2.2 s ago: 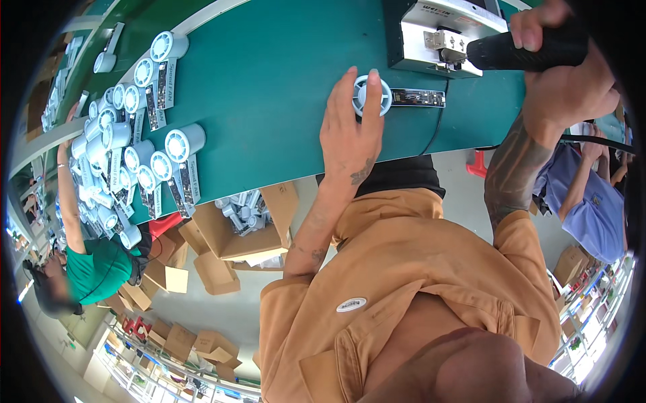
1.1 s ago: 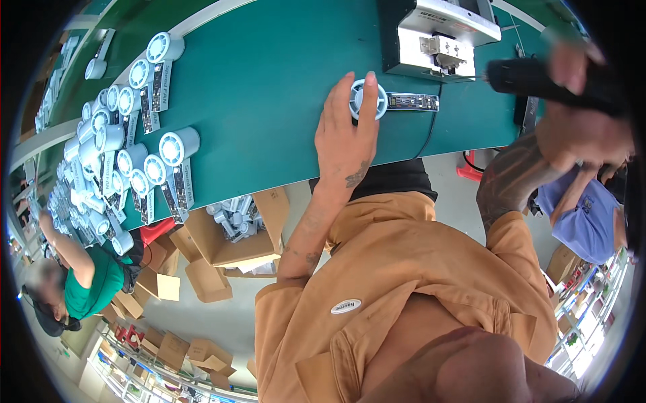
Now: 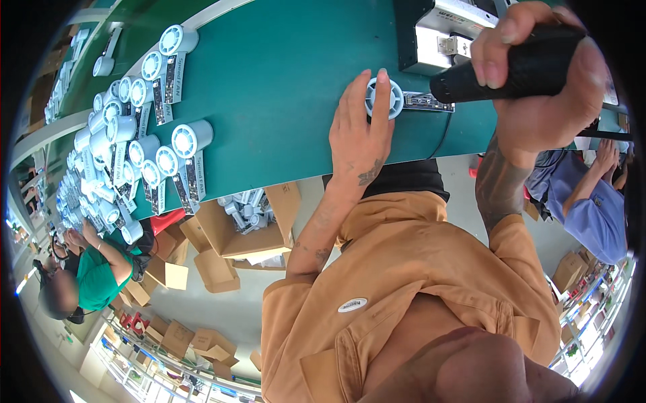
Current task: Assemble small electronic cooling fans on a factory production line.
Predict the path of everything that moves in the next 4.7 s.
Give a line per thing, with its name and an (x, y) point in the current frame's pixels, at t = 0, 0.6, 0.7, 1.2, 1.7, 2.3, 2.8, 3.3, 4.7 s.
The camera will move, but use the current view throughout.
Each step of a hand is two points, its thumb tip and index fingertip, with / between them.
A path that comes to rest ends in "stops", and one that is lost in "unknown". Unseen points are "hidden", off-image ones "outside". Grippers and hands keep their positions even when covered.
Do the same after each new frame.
black electric screwdriver: (515, 69) (497, 45) (497, 50) (541, 91) (539, 58) (554, 103) (545, 73) (536, 50) (507, 86)

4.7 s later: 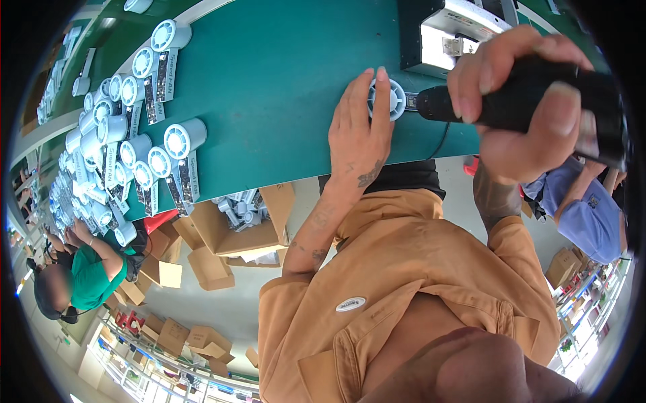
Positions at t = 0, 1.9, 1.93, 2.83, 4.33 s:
black electric screwdriver: (525, 101) (478, 46) (477, 47) (584, 60) (571, 64)
light blue handheld fan: (398, 101) outside stops
light blue handheld fan: hidden outside outside (401, 104) (406, 104)
left hand: (382, 112)/(384, 73) outside outside (390, 119)/(377, 82) (400, 116)/(370, 59)
right hand: (584, 130)/(550, 40) (491, 5)/(470, 6) (491, 6)/(470, 6) unknown

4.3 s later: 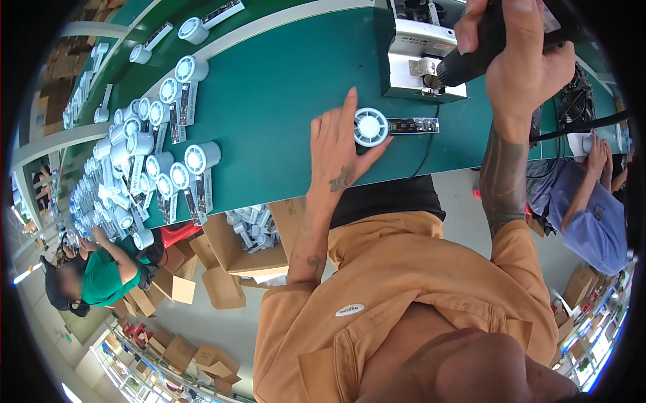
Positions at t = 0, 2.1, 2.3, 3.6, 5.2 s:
black electric screwdriver: (495, 42) (504, 52) (517, 82) (509, 110) (486, 68)
right hand: outside (558, 37)/(528, 10) (540, 46)/(516, 29) (532, 92)/(524, 64) (540, 30)/(488, 22)

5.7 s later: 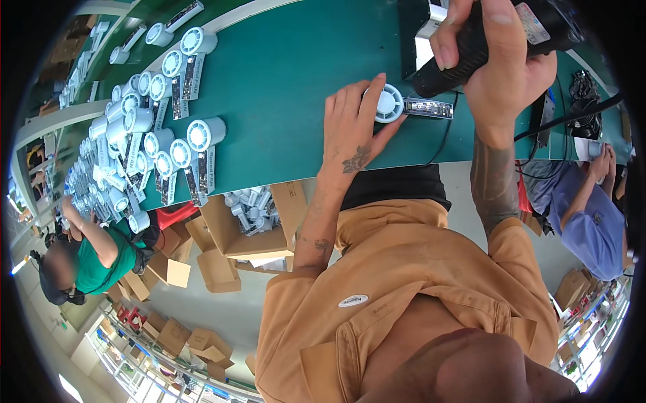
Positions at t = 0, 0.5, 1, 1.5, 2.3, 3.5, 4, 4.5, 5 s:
black electric screwdriver: (490, 42) (488, 43) (488, 54) (478, 51) (532, 56) (497, 71) (497, 71) (497, 70) (486, 70)
right hand: outside outside (499, 3)/outside (476, 22)/(468, 4) unknown

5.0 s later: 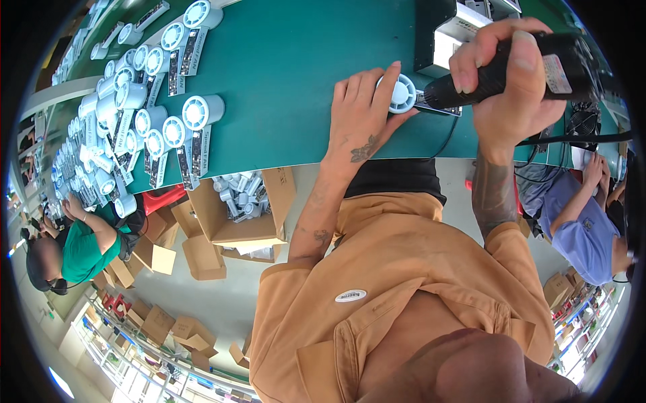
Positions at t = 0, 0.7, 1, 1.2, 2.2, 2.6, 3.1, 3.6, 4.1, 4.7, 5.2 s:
black electric screwdriver: (510, 73) (520, 75) (490, 41) (483, 48) (489, 43) (484, 43) stops
light blue handheld fan: (413, 97) (388, 87) hidden hidden hidden hidden hidden hidden hidden hidden hidden
left hand: (408, 111)/(395, 65) (366, 95)/(341, 55) outside outside outside outside outside outside stops
right hand: (525, 50)/(505, 22) (538, 37)/(521, 34) (500, 8)/(485, 11) (496, 11)/(476, 11) (499, 12)/(480, 11) (497, 10)/(478, 11) (496, 11)/(478, 12) stops

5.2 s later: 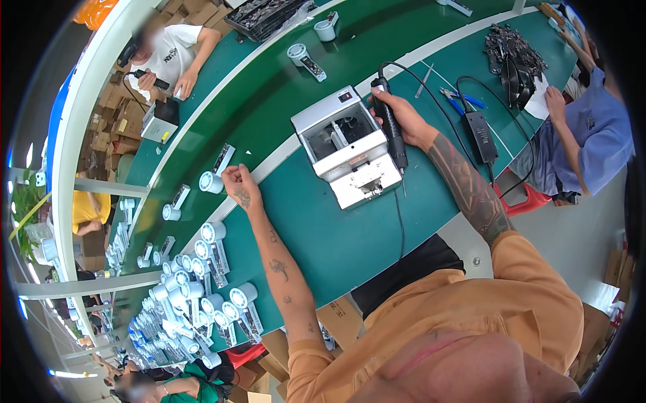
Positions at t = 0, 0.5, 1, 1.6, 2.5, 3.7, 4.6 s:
black electric screwdriver: (391, 126) (388, 130) (382, 130) (381, 134) (386, 130) (421, 142) (380, 167)
light blue handheld fan: (304, 60) (304, 60) (304, 60) (300, 64) (300, 258) (344, 243) (347, 238)
left hand: (240, 166)/(237, 169) (240, 168)/(237, 172) (243, 158)/(238, 159) (270, 85)/(292, 60) (267, 265)/(257, 240) (364, 238)/(332, 211) (366, 237)/(337, 213)
right hand: (374, 88)/(372, 102) (372, 93)/(370, 105) (370, 92)/(364, 105) (365, 99)/(361, 110) (373, 92)/(366, 104) (475, 54)/(405, 51) (351, 140)/(361, 108)

